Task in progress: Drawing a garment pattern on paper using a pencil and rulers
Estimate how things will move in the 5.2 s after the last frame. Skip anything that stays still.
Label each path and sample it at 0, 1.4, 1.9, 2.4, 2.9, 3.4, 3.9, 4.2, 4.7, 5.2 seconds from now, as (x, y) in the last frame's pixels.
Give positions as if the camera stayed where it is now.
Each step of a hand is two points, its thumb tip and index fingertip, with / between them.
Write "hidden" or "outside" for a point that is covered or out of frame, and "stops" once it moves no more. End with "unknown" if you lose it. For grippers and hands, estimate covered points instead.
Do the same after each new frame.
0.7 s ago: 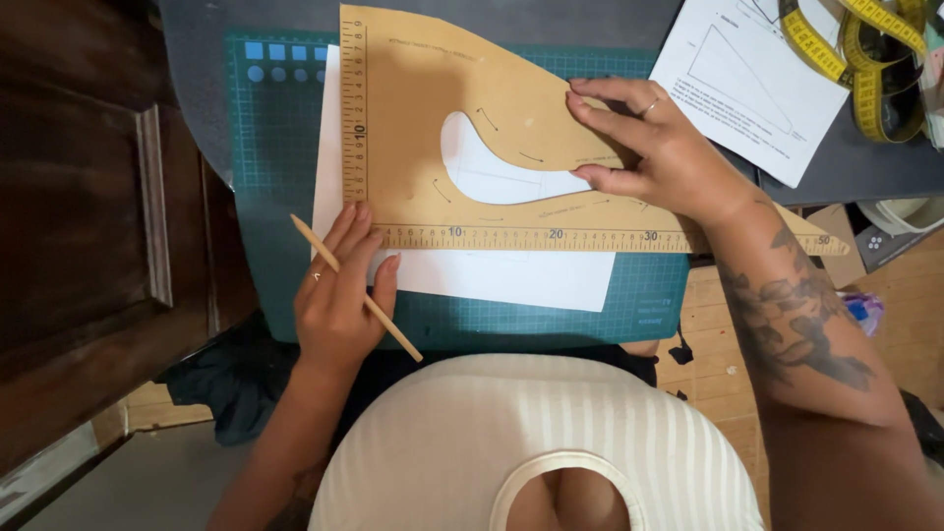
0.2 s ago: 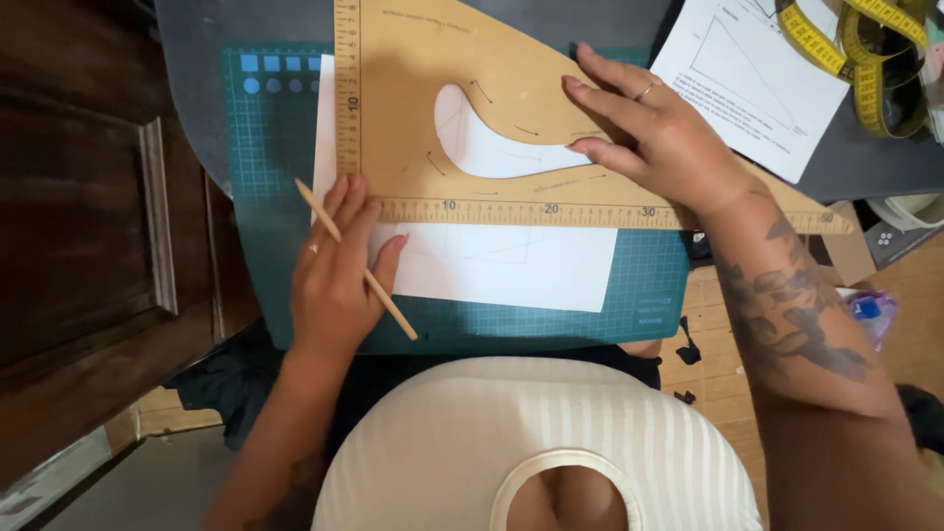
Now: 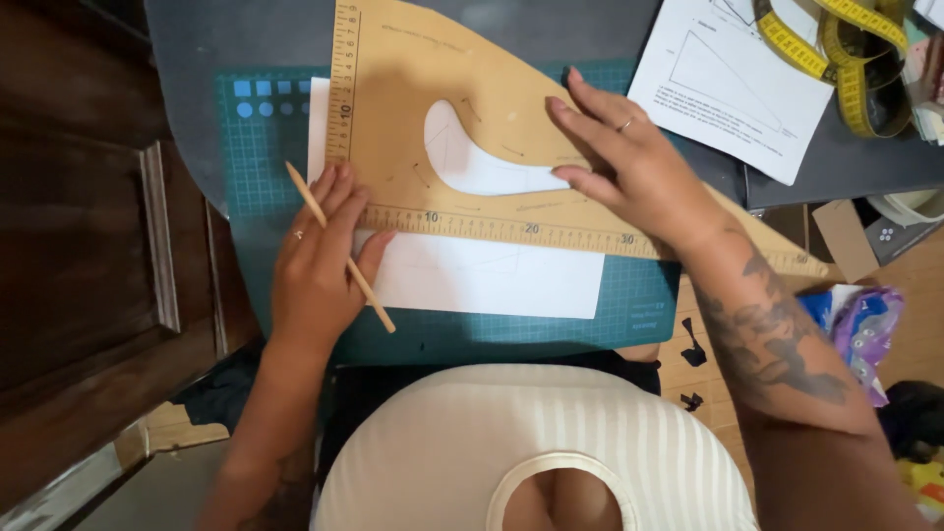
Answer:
tan triangular pattern ruler: (494, 145) hidden hidden hidden hidden hidden outside outside hidden hidden
plain wooden pencil: (341, 248) (510, 91) (519, 82) (518, 78) (493, 37) (357, 183) (421, 183) (401, 125) (383, 120) (384, 118)
white paper sheet with pattern sketch: (454, 192) (454, 192) (454, 192) (454, 192) (480, 208) (477, 210) (449, 219) (450, 197) (444, 184) (444, 184)
left hand: (392, 231)/(365, 190) (534, 126)/(537, 162) (541, 115)/(537, 155) (538, 117)/(533, 153) (527, 59)/(550, 90) (391, 163)/(392, 120) (464, 228)/(463, 149) (379, 72)/(462, 89) (396, 107)/(430, 124) (398, 104)/(434, 120)

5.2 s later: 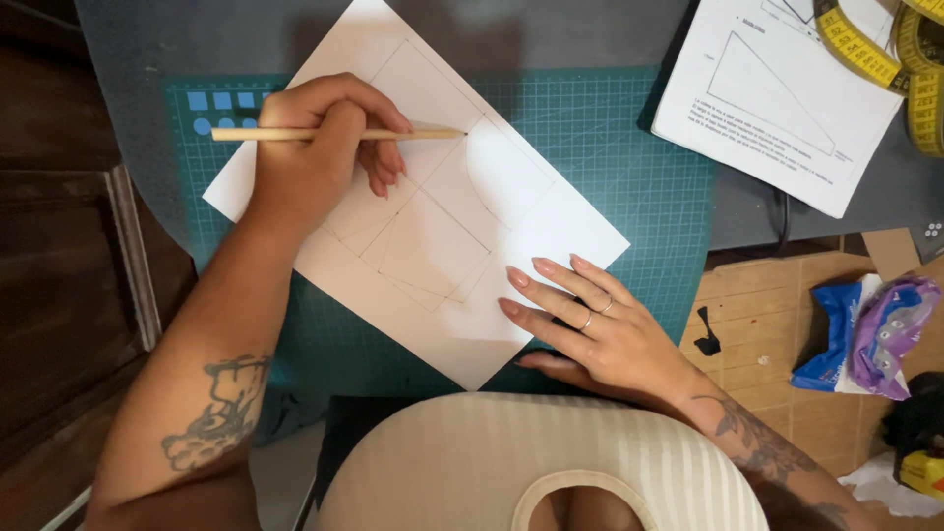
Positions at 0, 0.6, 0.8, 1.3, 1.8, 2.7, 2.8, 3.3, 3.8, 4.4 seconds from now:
plain wooden pencil: (341, 134) (336, 138) (335, 139) (334, 143) (337, 187) (345, 191) (345, 191) (346, 200) (358, 242) (362, 240)
left hand: (358, 118)/(401, 136) (355, 123)/(398, 145) (354, 127)/(396, 148) (356, 131)/(393, 155) (352, 167)/(393, 176) (354, 177)/(400, 183) (355, 175)/(400, 182) (360, 188)/(404, 198) (369, 221)/(410, 214) (373, 222)/(414, 218)

